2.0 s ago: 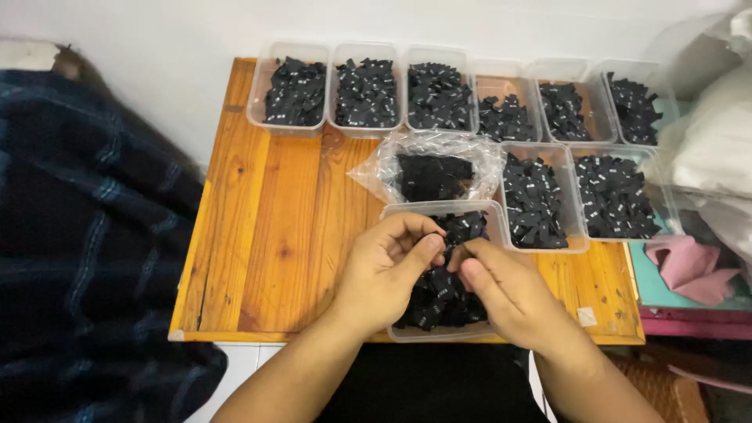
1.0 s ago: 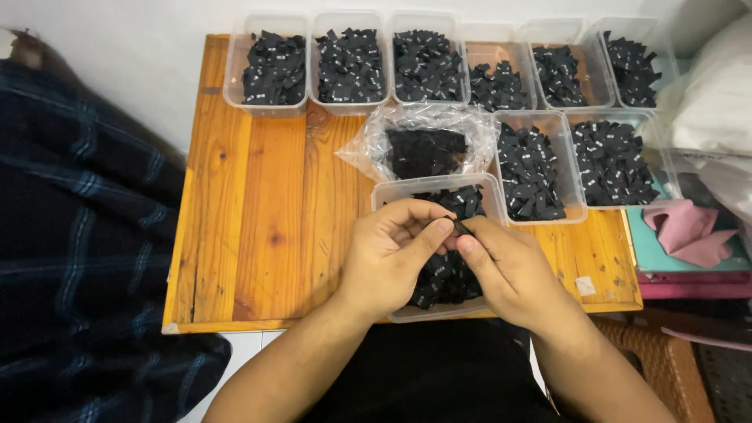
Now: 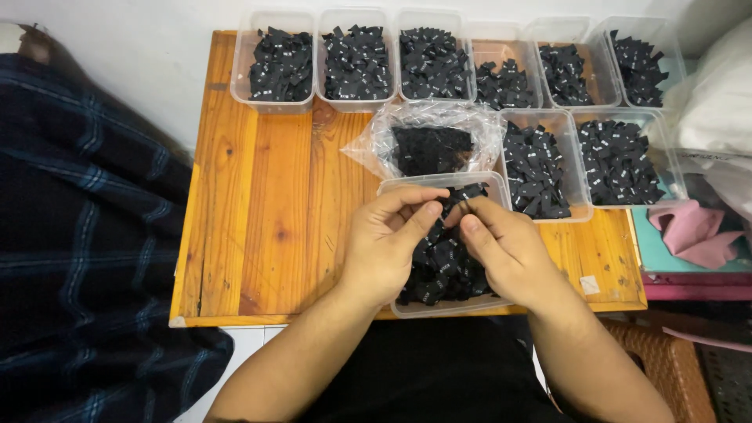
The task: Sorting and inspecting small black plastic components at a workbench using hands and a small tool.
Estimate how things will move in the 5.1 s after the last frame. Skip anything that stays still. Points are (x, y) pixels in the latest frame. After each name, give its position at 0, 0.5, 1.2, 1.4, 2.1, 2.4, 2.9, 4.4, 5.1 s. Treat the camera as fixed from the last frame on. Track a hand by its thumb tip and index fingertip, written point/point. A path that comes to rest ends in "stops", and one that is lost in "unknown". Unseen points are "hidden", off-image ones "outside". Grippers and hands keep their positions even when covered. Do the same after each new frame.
pink-handled thread snips: (464, 209) (491, 216) (495, 221) (493, 221) (501, 219) (496, 221) (495, 221) (449, 218) (449, 216)
small black label: (444, 206) (451, 219) (455, 219) (457, 220) (456, 217) (454, 218) (450, 215) (437, 211) (438, 212)
left hand: (437, 203)/(442, 192) (443, 218)/(453, 196) (449, 223)/(450, 210) (449, 224)/(452, 213) (448, 222)/(450, 213) (447, 223)/(449, 214) (439, 214)/(444, 204) (427, 204)/(435, 199) (429, 207)/(435, 199)
right hand: (470, 215)/(451, 231) (465, 218)/(460, 210) (464, 223)/(464, 218) (464, 223)/(462, 218) (469, 217)/(466, 213) (466, 220)/(464, 217) (464, 219)/(462, 216) (451, 222)/(438, 219) (454, 219)/(439, 221)

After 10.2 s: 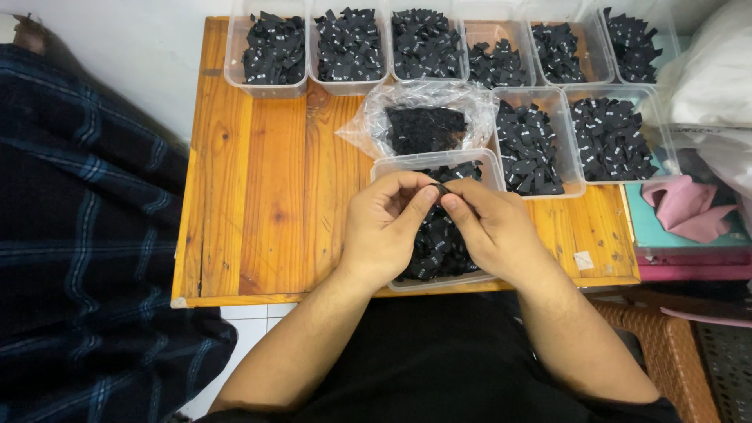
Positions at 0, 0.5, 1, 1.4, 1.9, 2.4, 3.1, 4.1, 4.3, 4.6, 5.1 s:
pink-handled thread snips: (447, 190) (450, 187) (447, 190) (449, 186) (446, 190) (446, 188) (451, 185) (470, 203) stops
right hand: (449, 190)/(435, 200) (454, 189)/(440, 195) (448, 190)/(436, 198) (456, 188)/(440, 196) (450, 188)/(436, 198) (450, 189)/(436, 195) (457, 188)/(440, 190) (445, 202)/(447, 197) (445, 202)/(447, 196) (450, 200)/(449, 196) (456, 197)/(452, 199)

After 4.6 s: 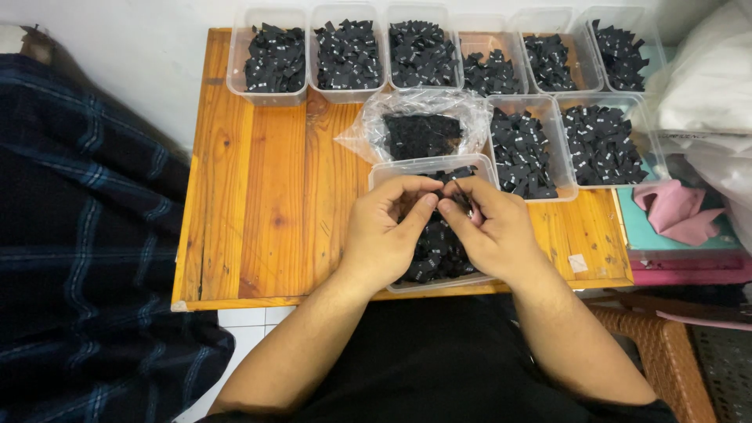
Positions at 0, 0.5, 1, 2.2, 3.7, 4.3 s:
left hand: (432, 196)/(441, 182) (436, 199)/(442, 187) (431, 199)/(439, 185) (436, 203)/(440, 188) (453, 225)/(451, 227) (439, 203)/(454, 193)

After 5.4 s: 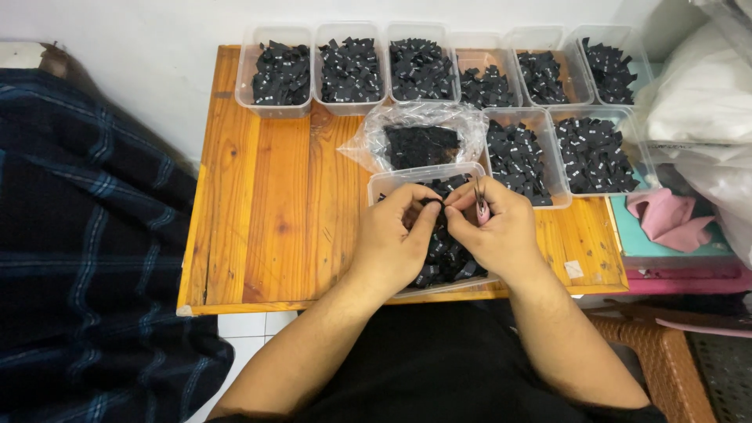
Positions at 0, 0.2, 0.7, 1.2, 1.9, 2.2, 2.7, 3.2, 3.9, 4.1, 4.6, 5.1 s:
pink-handled thread snips: (481, 204) (487, 202) (480, 199) (473, 203) (474, 204) (474, 205) (471, 207) (471, 209) (471, 210) (471, 210) (472, 206) (468, 214)
left hand: (433, 205)/(439, 201) (427, 203)/(435, 199) (426, 202)/(433, 199) (428, 204)/(435, 200) (426, 200)/(434, 193) (428, 199)/(433, 195) (428, 201)/(433, 198) (421, 197)/(427, 193) (430, 204)/(436, 195) stops
right hand: (444, 210)/(454, 209) (454, 206)/(461, 207) (461, 197)/(460, 188) (441, 204)/(440, 192) (444, 207)/(446, 201) (444, 207)/(444, 201) (442, 209)/(444, 204) (444, 209)/(444, 209) (443, 210)/(443, 208) (443, 210)/(443, 208) (447, 211)/(449, 206) (442, 218)/(442, 209)

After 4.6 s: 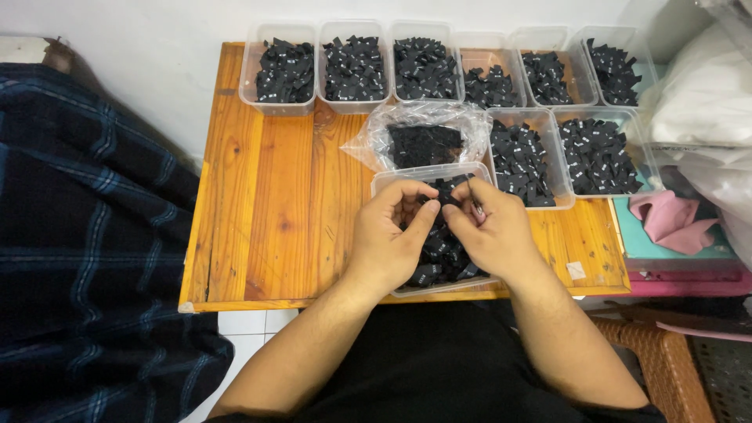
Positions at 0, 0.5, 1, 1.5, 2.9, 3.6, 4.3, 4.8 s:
pink-handled thread snips: (476, 206) (471, 213) (469, 213) (466, 215) (461, 222) (461, 223) (470, 220) (471, 216)
left hand: (434, 202)/(436, 192) (437, 202)/(440, 195) (439, 203)/(441, 196) (439, 205)/(441, 197) (442, 212)/(442, 207) (442, 211)/(442, 208) (444, 211)/(447, 201) (438, 207)/(444, 197)
right hand: (451, 210)/(453, 205) (445, 217)/(445, 208) (443, 216)/(445, 214) (443, 220)/(445, 218) (437, 221)/(446, 229) (437, 225)/(446, 228) (443, 219)/(444, 216) (447, 215)/(446, 216)

